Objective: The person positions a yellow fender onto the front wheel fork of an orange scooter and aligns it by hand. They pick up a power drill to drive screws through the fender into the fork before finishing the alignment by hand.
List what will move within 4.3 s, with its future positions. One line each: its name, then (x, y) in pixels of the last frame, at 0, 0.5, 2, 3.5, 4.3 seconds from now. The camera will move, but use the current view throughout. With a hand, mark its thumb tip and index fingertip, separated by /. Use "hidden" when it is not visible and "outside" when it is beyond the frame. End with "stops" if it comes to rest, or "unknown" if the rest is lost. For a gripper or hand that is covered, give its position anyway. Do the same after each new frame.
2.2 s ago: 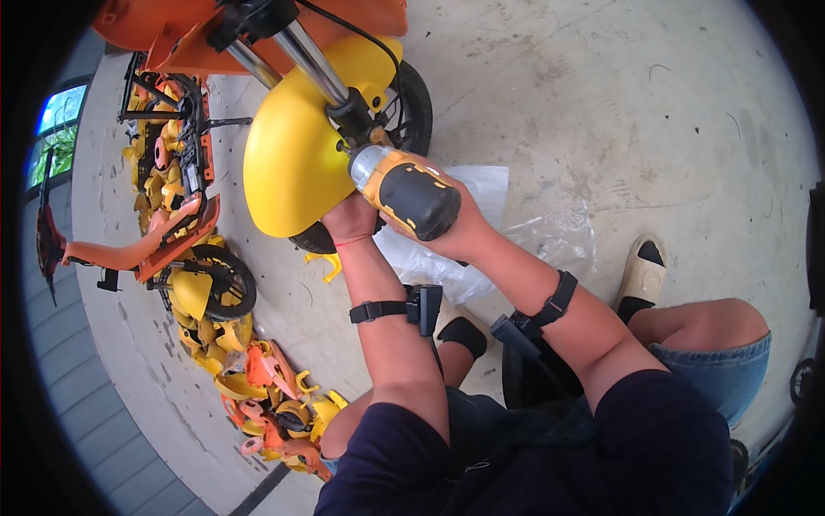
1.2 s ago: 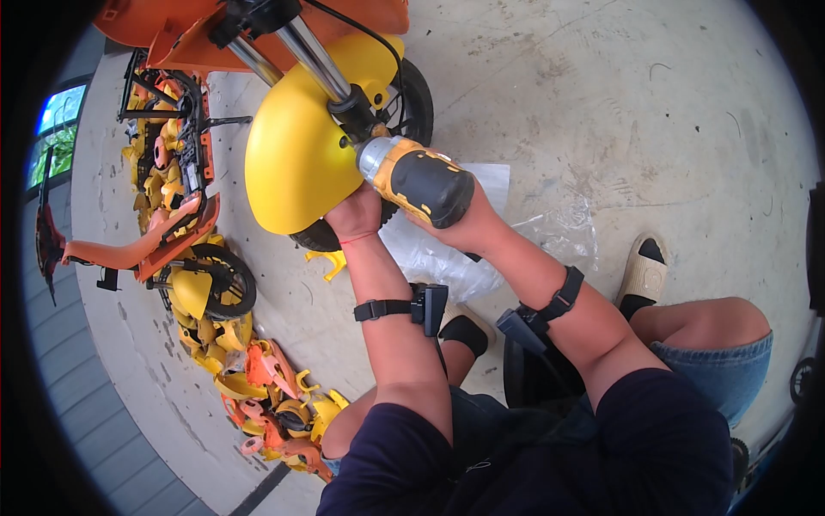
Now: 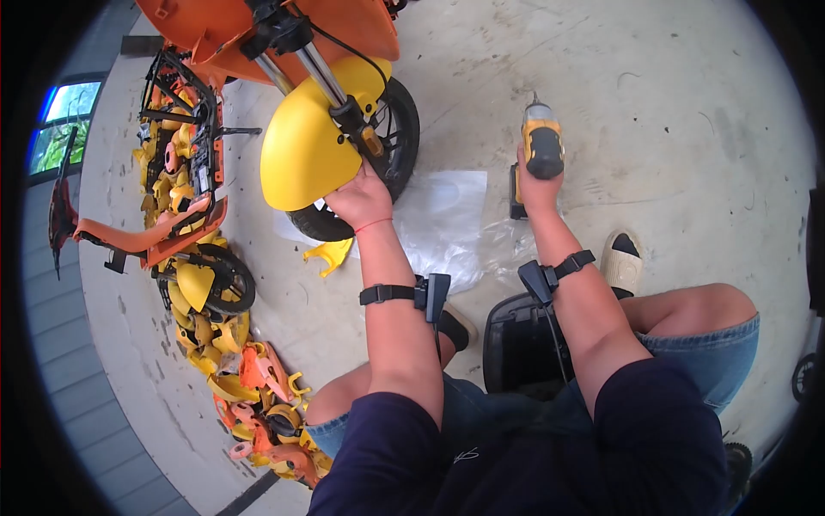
yellow and black power drill: (539, 148) (555, 173) stops
small black screw: (340, 139) (340, 139) hidden hidden (392, 161)
right hand: (516, 153)/(547, 133) (538, 182)/(549, 168) (341, 145)/(354, 138) (428, 174)/(424, 174) (401, 165)/(390, 157)

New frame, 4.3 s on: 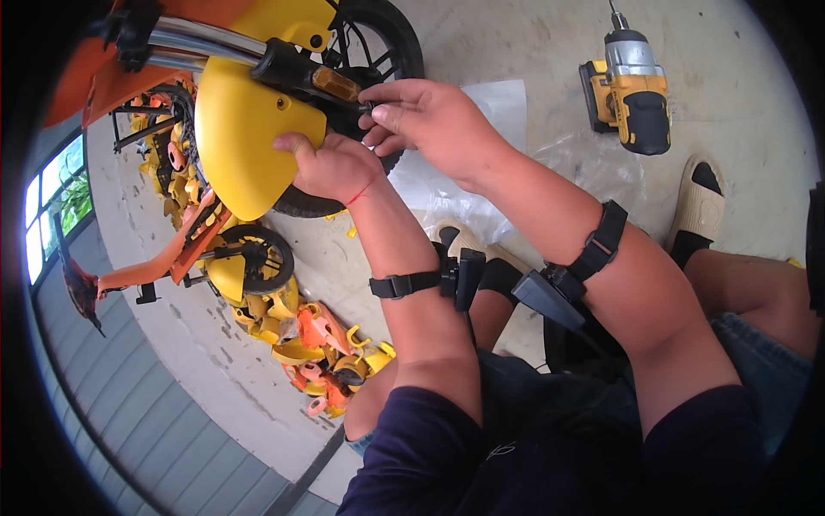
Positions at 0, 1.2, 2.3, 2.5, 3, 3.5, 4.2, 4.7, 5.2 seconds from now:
small black screw: (367, 107) (328, 86) (295, 92) (287, 96) hidden hidden (290, 95) hidden hidden
left hand: (271, 143)/(268, 119) (272, 139)/(289, 107) (277, 136)/(277, 111) (283, 134)/(289, 113) (277, 128)/(293, 107) (273, 134)/(276, 115) stops
right hand: (379, 111)/(365, 101) (341, 80)/(326, 99) (304, 102)/(305, 79) (295, 111)/(299, 96) (293, 129)/(296, 114) (288, 107)/(294, 95) (292, 109)/(304, 101) (285, 108)/(304, 99) (280, 115)/(295, 104)

